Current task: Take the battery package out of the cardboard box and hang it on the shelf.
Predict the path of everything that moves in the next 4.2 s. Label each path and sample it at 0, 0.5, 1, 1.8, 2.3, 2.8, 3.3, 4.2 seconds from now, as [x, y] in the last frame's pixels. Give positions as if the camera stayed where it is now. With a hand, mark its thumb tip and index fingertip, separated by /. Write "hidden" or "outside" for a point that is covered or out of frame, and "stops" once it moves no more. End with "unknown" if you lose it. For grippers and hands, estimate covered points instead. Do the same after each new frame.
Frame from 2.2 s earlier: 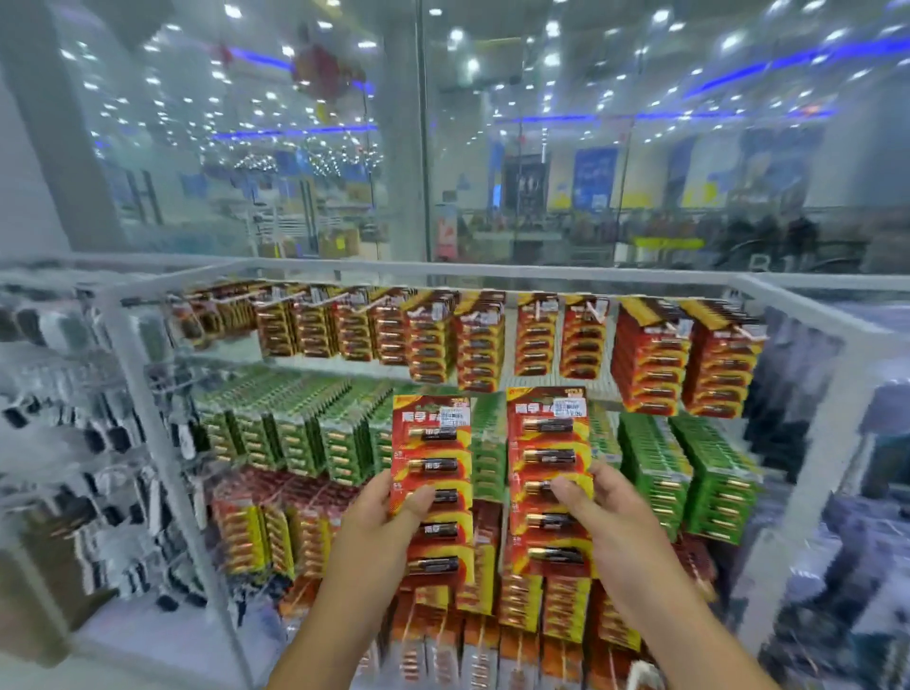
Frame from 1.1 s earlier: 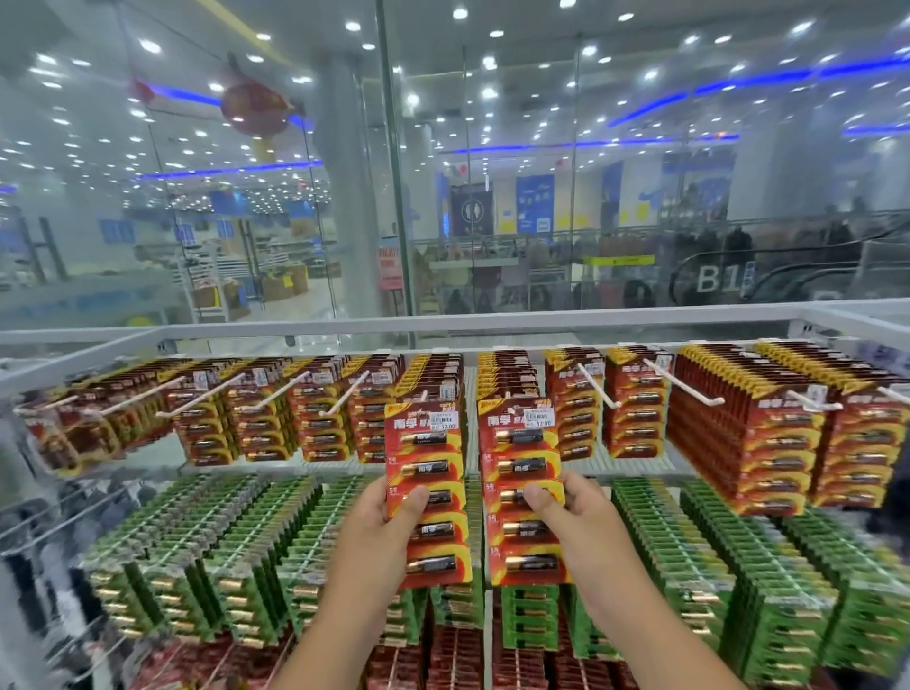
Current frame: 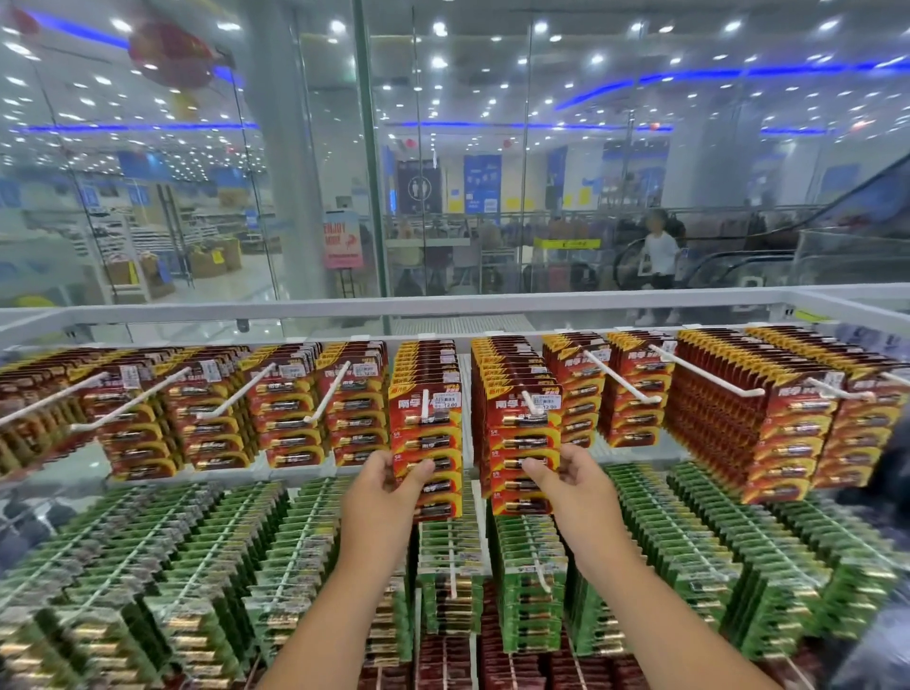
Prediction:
left hand: [429, 456]/[412, 457] [447, 529]/[415, 507] outside outside outside outside outside outside
right hand: [526, 455]/[539, 452] [560, 510]/[578, 498] outside outside outside outside outside outside

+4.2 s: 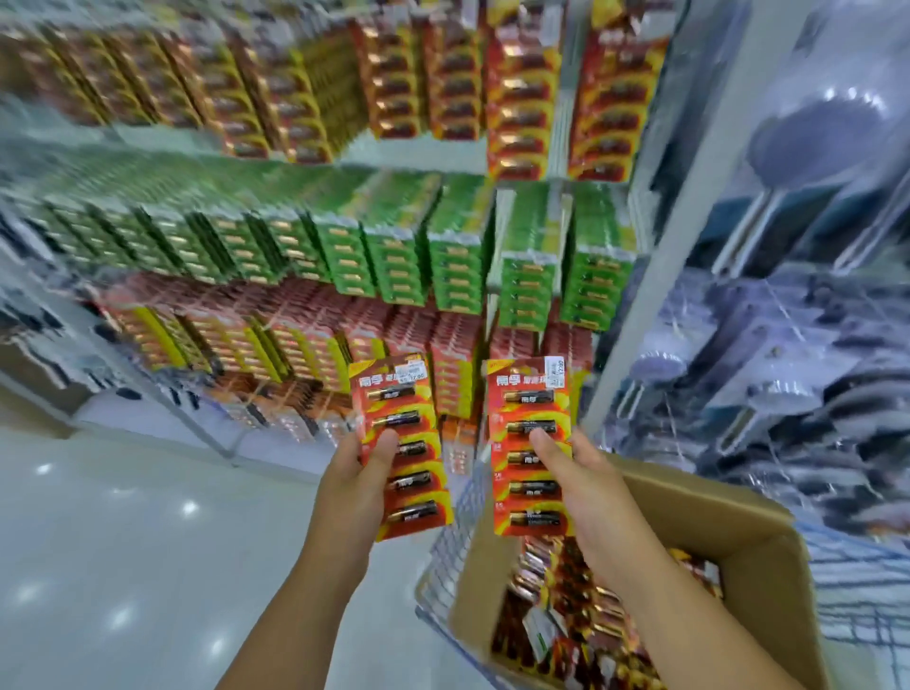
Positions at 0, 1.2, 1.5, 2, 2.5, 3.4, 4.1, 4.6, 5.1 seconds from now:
red and yellow battery pack: [402, 447] [107, 119] [138, 105] [155, 104] [195, 106] [231, 106] stops
red and yellow battery pack: [529, 447] [222, 122] [235, 109] [244, 116] [279, 112] [303, 118] stops
left hand: [393, 430]/[404, 424] [68, 66]/[102, 76] [104, 54]/[129, 60] [124, 58]/[152, 67] [172, 64]/[190, 76] [219, 158]/[226, 159] [443, 343]/[441, 333] [587, 452]/[580, 435] [624, 515]/[601, 497]
right hand: [534, 429]/[523, 424] [198, 77]/[207, 97] [209, 67]/[220, 89] [228, 82]/[228, 94] [263, 73]/[269, 83] [299, 164]/[329, 166] [527, 423]/[548, 423] [674, 524]/[690, 524] [698, 580]/[703, 582]

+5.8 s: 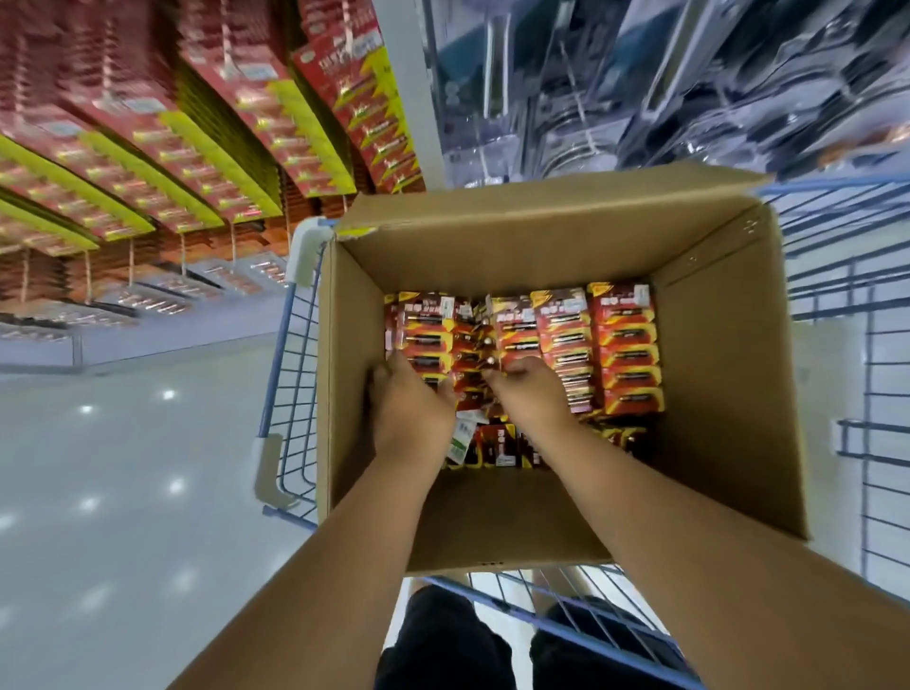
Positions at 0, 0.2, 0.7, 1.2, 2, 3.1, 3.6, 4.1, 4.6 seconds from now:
red and yellow battery pack: [424, 353] [424, 351] [429, 349] [449, 355] hidden hidden hidden hidden hidden
red and yellow battery pack: [481, 356] [478, 353] [496, 347] [534, 354] hidden hidden hidden hidden hidden
left hand: [445, 375]/[402, 349] [450, 370]/[394, 333] [453, 377]/[393, 340] [462, 357]/[447, 333] unknown
right hand: [491, 368]/[498, 374] [484, 361]/[494, 370] [500, 358]/[505, 369] [546, 357]/[546, 333] unknown

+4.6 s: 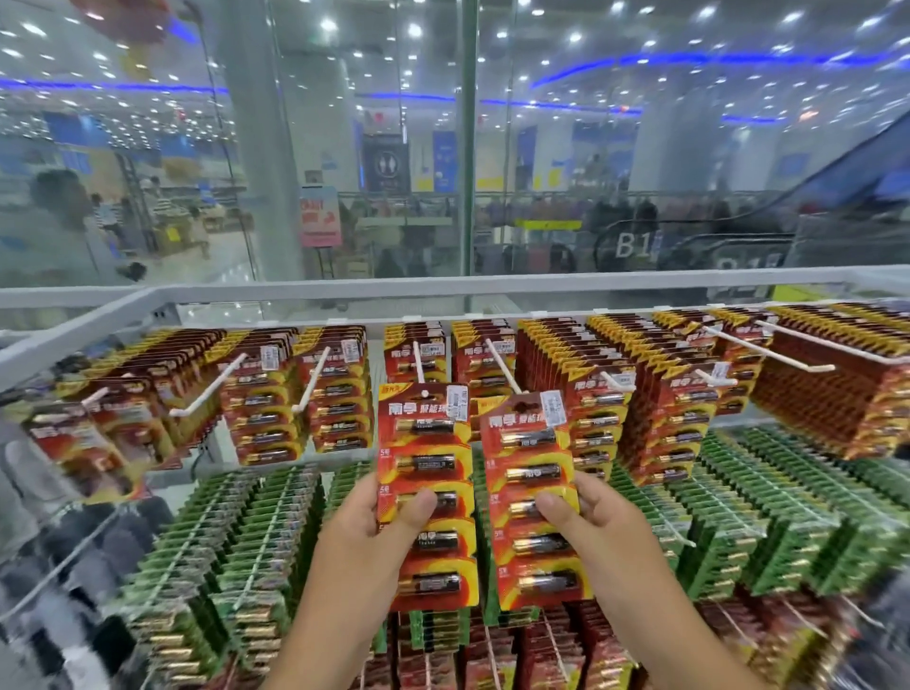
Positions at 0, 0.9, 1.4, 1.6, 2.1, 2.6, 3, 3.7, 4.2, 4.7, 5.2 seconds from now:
red and yellow battery pack: [427, 495] [420, 420] [418, 397] stops
red and yellow battery pack: [533, 499] [493, 414] [488, 390] stops
left hand: [431, 484]/[426, 462] [426, 412]/[407, 405] [425, 404]/[390, 393] [411, 423]/[379, 415] [453, 516]/[433, 497] outside/[839, 686] outside outside outside outside outside
right hand: [539, 481]/[534, 457] [497, 390]/[502, 396] [491, 383]/[501, 383] [477, 408]/[514, 395] [514, 504]/[540, 485] outside outside outside outside outside outside

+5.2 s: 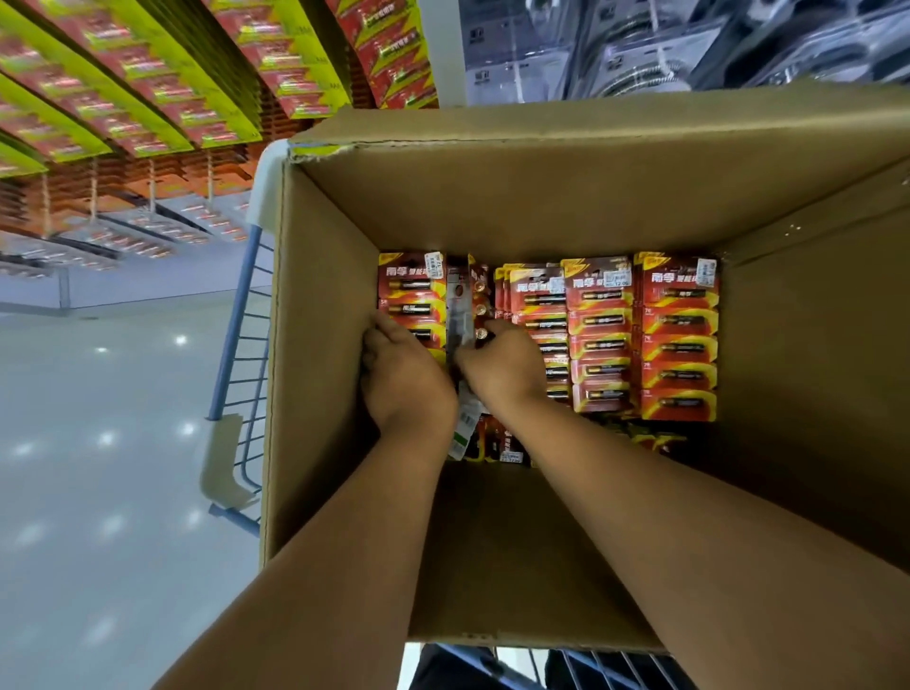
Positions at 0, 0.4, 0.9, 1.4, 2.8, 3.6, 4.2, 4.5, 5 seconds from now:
red and yellow battery pack: [412, 316] [433, 333] [423, 326] [409, 349] hidden hidden hidden hidden hidden
red and yellow battery pack: [472, 324] [539, 311] [553, 327] [551, 363] hidden hidden hidden hidden hidden
left hand: [434, 363]/[366, 310] [460, 379]/[390, 332] [448, 364]/[398, 320] [413, 367]/[396, 345] unknown
right hand: [461, 343]/[464, 338] [543, 347]/[545, 331] [537, 351]/[572, 329] [521, 358]/[581, 311] unknown

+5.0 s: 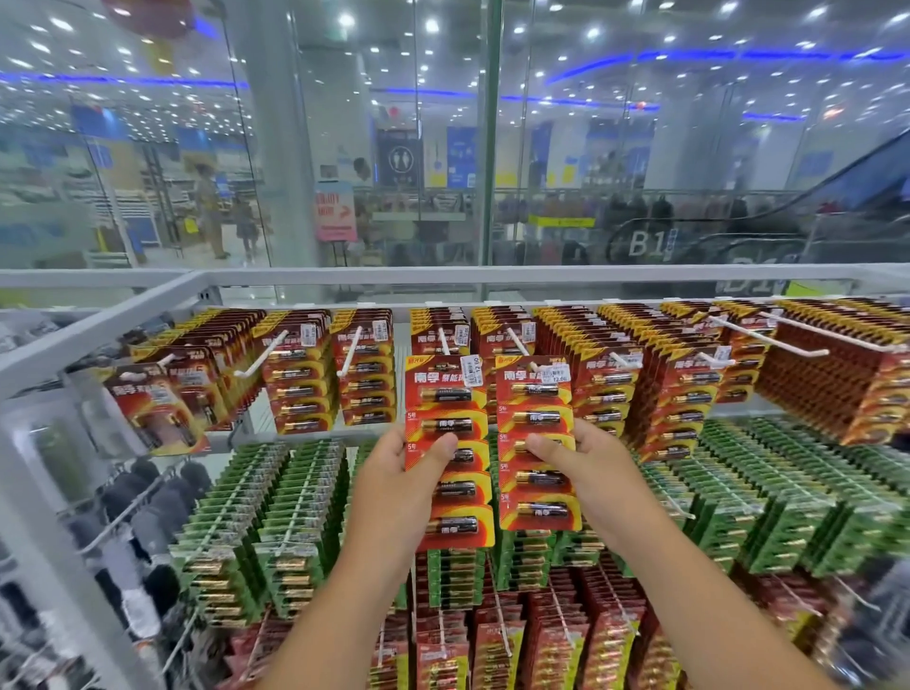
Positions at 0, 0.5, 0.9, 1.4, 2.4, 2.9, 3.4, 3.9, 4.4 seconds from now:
red and yellow battery pack: [448, 452] [445, 428] [440, 384] [441, 380] hidden hidden hidden hidden hidden
red and yellow battery pack: [536, 442] [524, 422] [505, 385] [504, 385] [504, 385] hidden hidden hidden hidden
left hand: [449, 431]/[449, 418] [452, 400]/[436, 394] [449, 371]/[430, 369] [431, 413]/[405, 410] outside outside outside outside outside
right hand: [525, 429]/[522, 419] [513, 403]/[515, 398] [508, 367]/[519, 369] [490, 413]/[515, 406] outside outside outside outside outside

